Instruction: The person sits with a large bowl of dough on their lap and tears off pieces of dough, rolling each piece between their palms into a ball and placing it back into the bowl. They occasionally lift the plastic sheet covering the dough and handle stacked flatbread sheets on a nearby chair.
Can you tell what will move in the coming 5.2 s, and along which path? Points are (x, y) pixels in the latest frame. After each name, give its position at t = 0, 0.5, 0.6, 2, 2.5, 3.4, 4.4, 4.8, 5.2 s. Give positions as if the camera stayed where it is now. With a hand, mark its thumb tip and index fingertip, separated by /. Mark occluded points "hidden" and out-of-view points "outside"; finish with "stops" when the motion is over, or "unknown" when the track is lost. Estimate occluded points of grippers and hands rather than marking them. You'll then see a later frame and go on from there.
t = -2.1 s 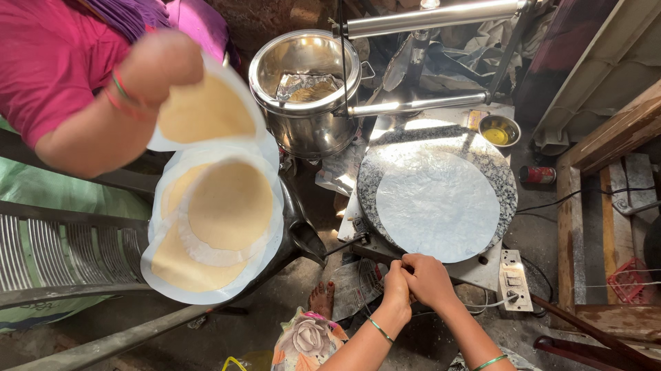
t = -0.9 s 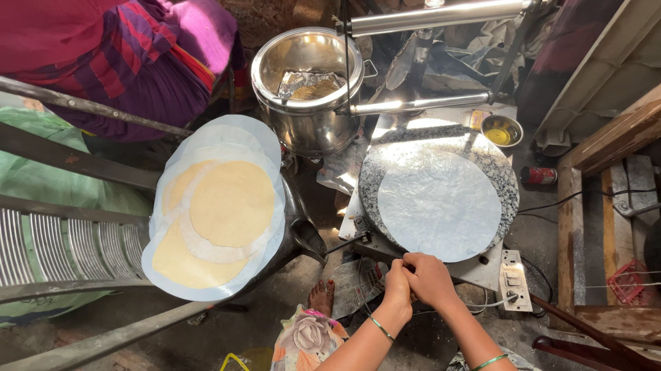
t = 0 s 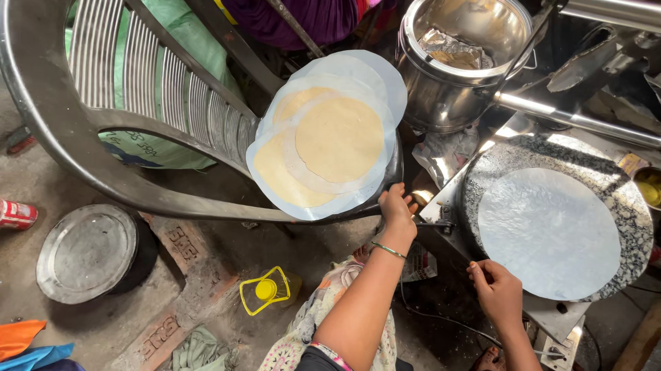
left hand: (400, 183)/(390, 186) (396, 175)/(399, 175) (397, 177)/(404, 177) (386, 180)/(405, 175) (349, 174)/(362, 161) (381, 174)/(390, 166) (361, 168)/(362, 155) stops
right hand: (473, 263)/(471, 268) (462, 276)/(462, 280) (456, 274)/(456, 276) (399, 149)/(400, 142) (408, 145)/(405, 140) (371, 136)/(373, 138) (380, 146)/(384, 158) (384, 140)/(384, 157) (393, 129)/(386, 149)

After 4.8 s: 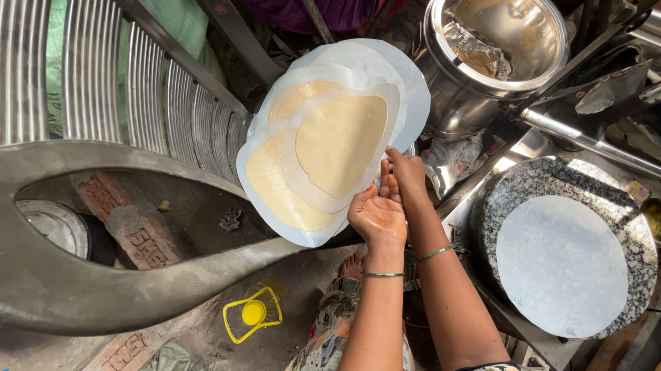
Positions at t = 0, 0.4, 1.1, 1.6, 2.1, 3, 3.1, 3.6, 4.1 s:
bunch of round translucent plastic sheets: (388, 74) (388, 74) (388, 74) (388, 74) (388, 74) (395, 91) (396, 89) (397, 89) (437, 81)
stack of flatbreads on plastic sheets: (322, 157) (323, 156) (311, 156) (319, 157) (321, 157) (314, 154) (315, 153) (322, 153) (338, 147)
left hand: (370, 186)/(369, 167) (373, 188)/(369, 165) (365, 192)/(370, 179) (354, 192)/(350, 167) (353, 192)/(359, 169) (345, 195)/(344, 169) (345, 195)/(345, 168) (351, 194)/(352, 167) (355, 189)/(360, 172)
right hand: (390, 147)/(387, 164) (401, 135)/(389, 155) (408, 104)/(371, 123) (403, 136)/(407, 138) (390, 139)/(384, 146) (380, 143)/(386, 147) (382, 146)/(389, 148) (405, 120)/(411, 122) (471, 89)/(465, 91)

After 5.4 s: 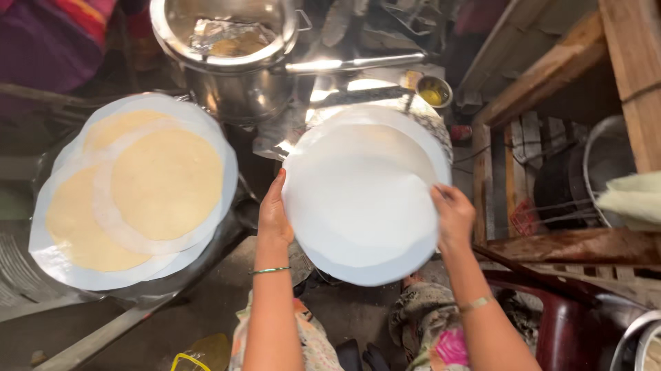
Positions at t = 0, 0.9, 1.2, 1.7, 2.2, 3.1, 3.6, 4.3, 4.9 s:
bunch of round translucent plastic sheets: (364, 192) (375, 183) (407, 177) (362, 178) (345, 173) (355, 175) (394, 153) (438, 139) (445, 130)
round translucent plastic sheet: (366, 211) (365, 197) (344, 198) (354, 195) (328, 181) (343, 188) (365, 188) (369, 177) (366, 158)
left hand: (281, 176)/(294, 172) (303, 207)/(299, 197) (296, 207)/(292, 196) (301, 202)/(304, 200) (280, 205)/(281, 189) (290, 203)/(288, 191) (308, 187)/(319, 191) (342, 194)/(341, 199) (326, 188)/(330, 178)
right hand: (434, 196)/(437, 191) (437, 187)/(439, 186) (469, 182)/(471, 180) (406, 201)/(410, 197) (397, 209)/(398, 212) (394, 204)/(394, 199) (429, 184)/(427, 177) (456, 175)/(464, 158) (455, 168)/(457, 157)

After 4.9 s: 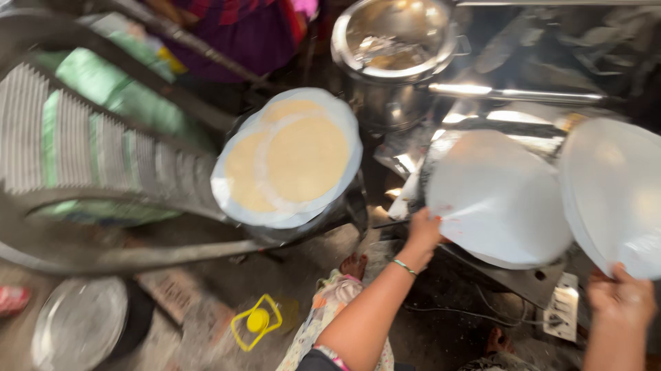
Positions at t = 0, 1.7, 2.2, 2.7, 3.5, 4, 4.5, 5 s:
bunch of round translucent plastic sheets: (618, 196) outside hidden hidden hidden hidden hidden hidden
round translucent plastic sheet: (498, 198) (451, 240) (465, 252) (479, 258) (488, 266) (480, 267) (485, 266) (486, 265)
left hand: (442, 214)/(450, 206) (412, 267)/(423, 245) (415, 269)/(421, 259) (424, 268)/(433, 256) (431, 271)/(435, 263) stops

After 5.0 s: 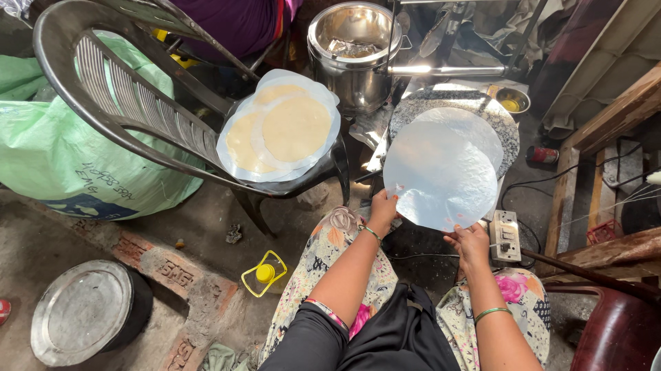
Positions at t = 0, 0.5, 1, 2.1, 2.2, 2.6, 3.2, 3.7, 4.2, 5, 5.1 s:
round translucent plastic sheet: (441, 175) (440, 175) (440, 176) (429, 182) (426, 182) (423, 193) (417, 188) (415, 186) (415, 186) (427, 188) (432, 183)
left hand: (400, 189)/(405, 183) (400, 187)/(404, 184) (399, 189)/(404, 185) (398, 195)/(404, 185) (397, 198)/(403, 189) (396, 202)/(401, 194) (388, 205)/(392, 194) (385, 205)/(389, 193) (385, 204)/(389, 193) (400, 195)/(402, 192) (403, 190)/(404, 193)
right hand: (453, 217)/(454, 211) (452, 217)/(453, 206) (452, 217)/(453, 207) (452, 220)/(454, 210) (452, 222)/(453, 212) (448, 227)/(447, 221) (448, 231)/(450, 221) (446, 232)/(448, 222) (446, 231)/(448, 222) (451, 223)/(449, 215) (454, 220)/(455, 211)

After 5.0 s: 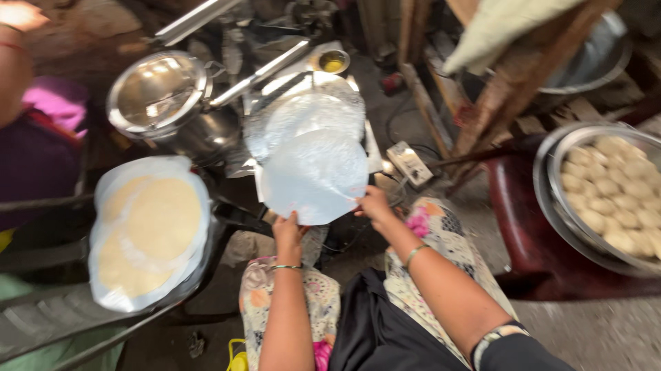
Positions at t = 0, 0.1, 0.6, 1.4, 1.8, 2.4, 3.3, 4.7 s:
round translucent plastic sheet: (314, 177) (314, 171) (313, 141) (303, 136) stops
left hand: (294, 202)/(296, 198) (293, 197)/(297, 197) (297, 184)/(314, 185) (307, 184)/(322, 185) (316, 180)/(324, 181) (307, 185)/(302, 182) (318, 187)/(318, 185) (311, 198)/(312, 194)
right hand: (351, 193)/(346, 187) (352, 189)/(348, 181) (343, 160)/(342, 155) (333, 157)/(332, 161) (348, 197)/(346, 194) (315, 188)/(315, 179) (318, 190)/(321, 193) (308, 198)/(309, 199)

